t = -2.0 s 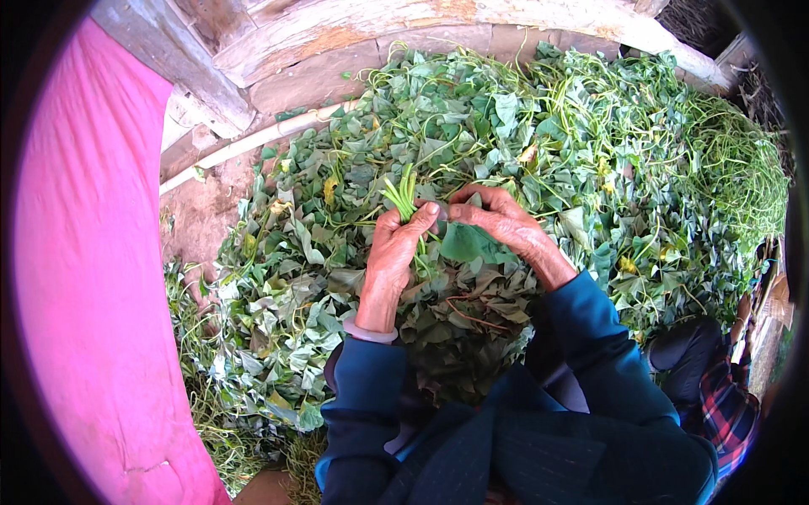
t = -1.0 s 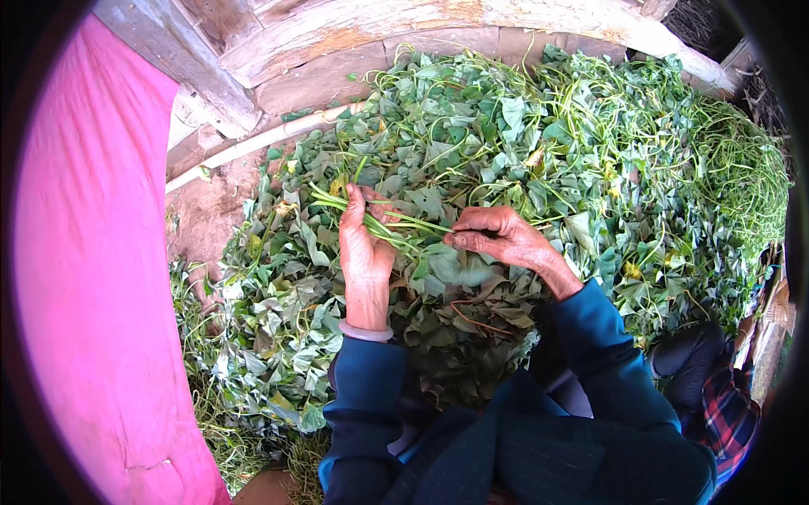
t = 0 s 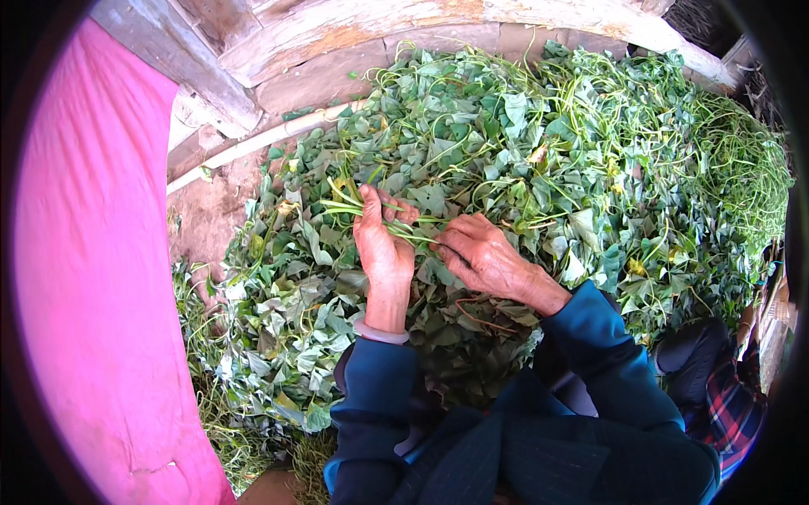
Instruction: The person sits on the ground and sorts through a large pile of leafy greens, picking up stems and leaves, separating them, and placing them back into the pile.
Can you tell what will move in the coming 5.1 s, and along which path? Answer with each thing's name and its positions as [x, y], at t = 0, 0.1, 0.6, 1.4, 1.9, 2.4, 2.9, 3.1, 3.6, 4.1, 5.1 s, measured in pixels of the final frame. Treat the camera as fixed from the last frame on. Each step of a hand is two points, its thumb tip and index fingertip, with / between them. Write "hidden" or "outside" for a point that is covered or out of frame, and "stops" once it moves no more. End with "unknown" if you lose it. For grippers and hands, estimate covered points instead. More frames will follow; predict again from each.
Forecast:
bundle of green stems: [377, 220] [383, 221] [376, 227] [387, 225] [328, 235] [318, 245] [305, 244] [310, 239] [310, 228] [368, 218] [327, 240]
short leafy vine: hidden hidden hidden hidden hidden [472, 177] [464, 192] [489, 165] [473, 171] [433, 201] hidden
left hand: [362, 187]/[383, 205] [376, 187]/[395, 208] [349, 194]/[368, 210] [367, 196]/[388, 219] [290, 214]/[308, 221] [312, 213]/[322, 204] [302, 209]/[320, 204] [299, 206]/[329, 208] [324, 203]/[345, 207] [390, 210]/[398, 221] [328, 205]/[338, 205]
right hand: [447, 253]/[447, 242] [453, 241]/[462, 240] [441, 248]/[442, 225] [437, 242]/[436, 249] [465, 243]/[456, 238] [470, 179]/[476, 177] [472, 193]/[473, 188] [499, 184]/[488, 170] [485, 178]/[483, 169] [466, 193]/[468, 208] [525, 217]/[544, 188]

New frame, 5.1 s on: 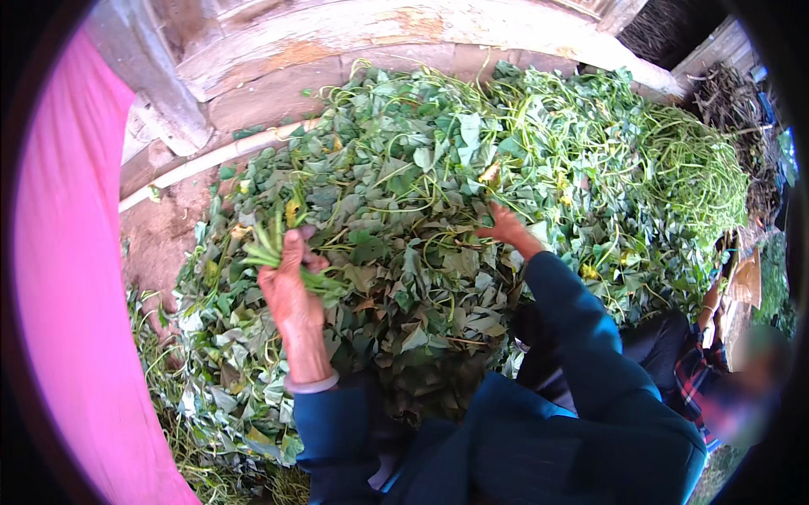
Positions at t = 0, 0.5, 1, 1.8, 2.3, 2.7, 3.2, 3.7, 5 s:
bundle of green stems: [291, 268] [259, 280] [215, 300] [217, 299] [250, 276] [296, 251] [383, 247] [348, 250] [374, 248]
long leafy vine: hidden [314, 275] [387, 216] [433, 229] [414, 212] [421, 210] [407, 220] [386, 224] [412, 219]
left hand: [291, 230]/[299, 230] [252, 245]/[261, 231] [192, 265]/[216, 254] [200, 261]/[212, 257] [252, 236]/[267, 245] [310, 223]/[319, 227] [407, 236]/[404, 239] [380, 239]/[380, 237] [399, 236]/[404, 245]
right hand: [474, 234]/[490, 204] [319, 281]/[317, 256] [432, 177]/[423, 177] [469, 211]/[467, 217] [423, 204]/[412, 201] [432, 216]/[424, 211] [417, 242]/[417, 241] [476, 191]/[475, 186] [443, 212]/[432, 221]

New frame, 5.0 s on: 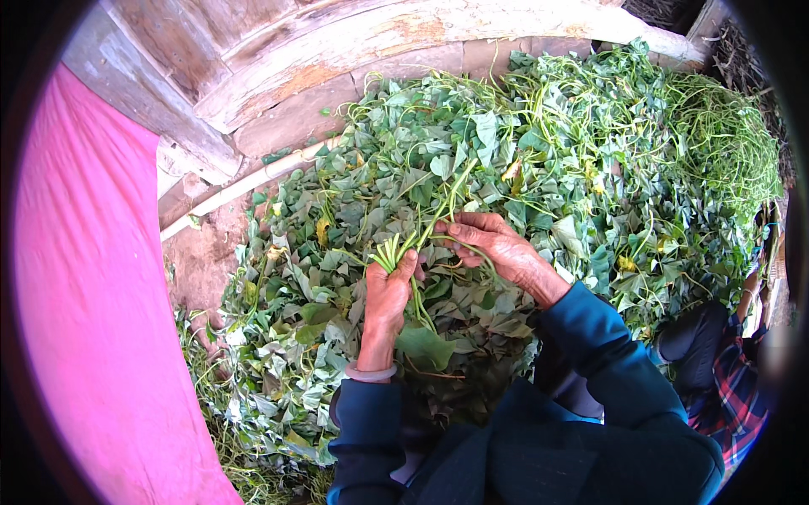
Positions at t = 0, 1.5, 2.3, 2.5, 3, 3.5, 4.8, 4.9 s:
bundle of green stems: [393, 263] [413, 264] [352, 266] [313, 278] [244, 305] [243, 306] [281, 285] [286, 284]
left hand: [416, 250]/[423, 258] [426, 249]/[427, 237] [359, 243]/[365, 248] [299, 260]/[312, 261] [232, 283]/[241, 281] [226, 281]/[254, 277] [260, 257]/[273, 252] [269, 254]/[281, 249]
right hand: [456, 223]/[448, 233] [436, 246]/[425, 216] [416, 258]/[423, 255] [415, 233]/[417, 238] [376, 299]/[363, 287] [406, 280]/[404, 272] [446, 258]/[443, 257] [445, 250]/[442, 251]

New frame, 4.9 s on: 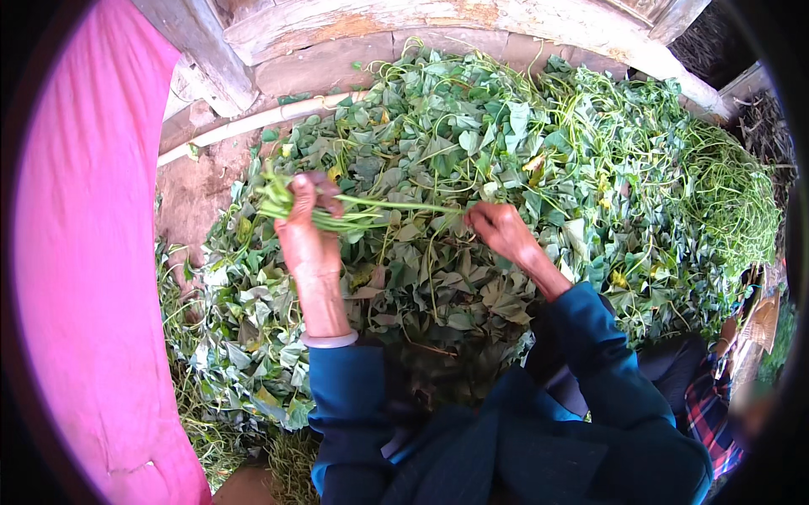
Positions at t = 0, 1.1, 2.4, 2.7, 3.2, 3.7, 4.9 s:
bundle of green stems: [311, 215] [283, 215] [441, 214] [446, 213] [360, 205] [411, 203] [416, 205]
branching leafy vine: hidden [450, 174] [500, 180] [499, 193] [379, 162] [439, 175] [447, 161]
left hand: [300, 177]/[313, 175] [300, 176]/[304, 178] [465, 218]/[467, 211] [470, 221]/[468, 217] [386, 194]/[385, 189] [438, 200]/[437, 194] [443, 203]/[441, 199]
right hand: [473, 219]/[469, 220] [508, 178]/[508, 177] [520, 188]/[505, 153] [484, 230]/[475, 213] [653, 155]/[647, 167] [453, 254]/[455, 233] [465, 219]/[460, 194]

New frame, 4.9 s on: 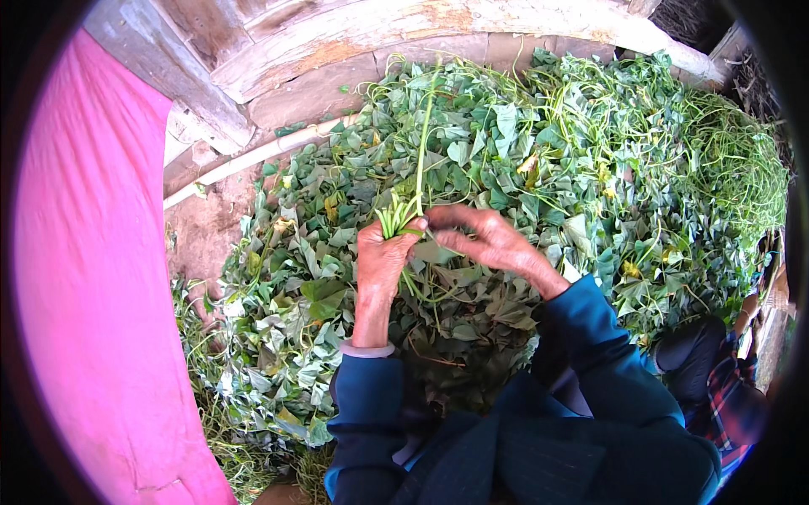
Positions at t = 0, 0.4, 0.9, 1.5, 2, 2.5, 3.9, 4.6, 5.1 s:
bundle of green stems: [396, 230] [404, 227] [423, 229] [349, 223] [356, 249] outside hidden hidden hidden
branching leafy vine: [420, 183] [423, 208] [447, 226] [501, 239] [541, 182] hidden hidden hidden hidden
handful of leafy vines: hidden hidden hidden hidden hidden hidden [448, 116] [448, 116] [486, 129]
left hand: [421, 224]/[419, 221] [423, 212]/[426, 215] [448, 235]/[448, 235] [358, 212]/[361, 210] [344, 209]/[354, 205] outside [321, 298]/[277, 288] [277, 292]/[252, 280] [342, 320]/[310, 291]
right hand: [443, 237]/[438, 213] [450, 251]/[447, 250] [464, 219]/[458, 203] [514, 218]/[511, 221] [575, 133]/[553, 101] [456, 253]/[453, 249] [499, 278]/[501, 274] [489, 214]/[488, 201] [478, 150]/[508, 141]

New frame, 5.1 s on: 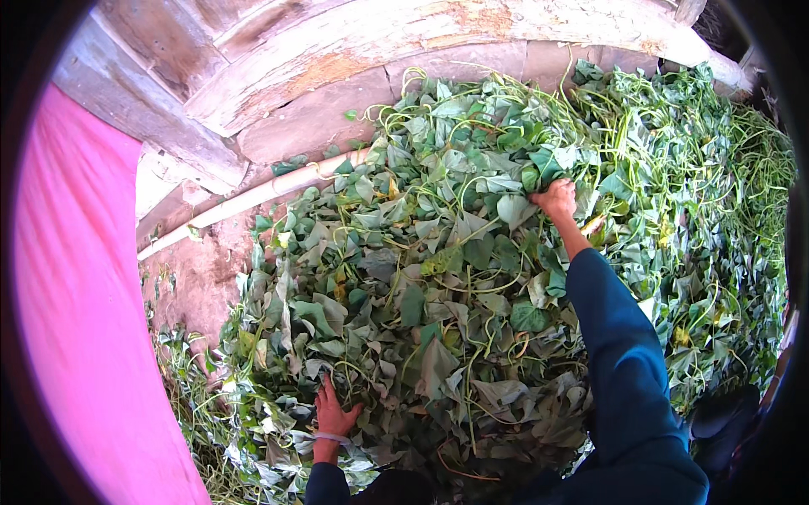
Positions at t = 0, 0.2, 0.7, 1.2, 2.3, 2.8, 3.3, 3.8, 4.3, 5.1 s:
handful of leafy vines: [546, 172] [561, 167] [456, 286] [417, 304] hidden hidden hidden hidden hidden hidden
large tangle of leafy vines: hidden hidden hidden hidden hidden [537, 309] [537, 309] [512, 347] [543, 383] [697, 170]
left hand: [362, 408]/[322, 376] [377, 392]/[340, 358] [365, 399]/[334, 367] [369, 397]/[336, 364] [441, 451]/[420, 432] [449, 443]/[434, 425] [451, 450]/[439, 425] [458, 465]/[443, 447] [468, 445]/[450, 438] [489, 437]/[472, 426]
right hand: [531, 196]/[567, 182] [563, 191]/[577, 190] [444, 342]/[425, 306] [530, 284]/[547, 273] [477, 381]/[457, 352] [539, 277]/[539, 275] [518, 295]/[515, 287] [527, 334]/[522, 324] [546, 307]/[536, 288] [687, 234]/[681, 194]

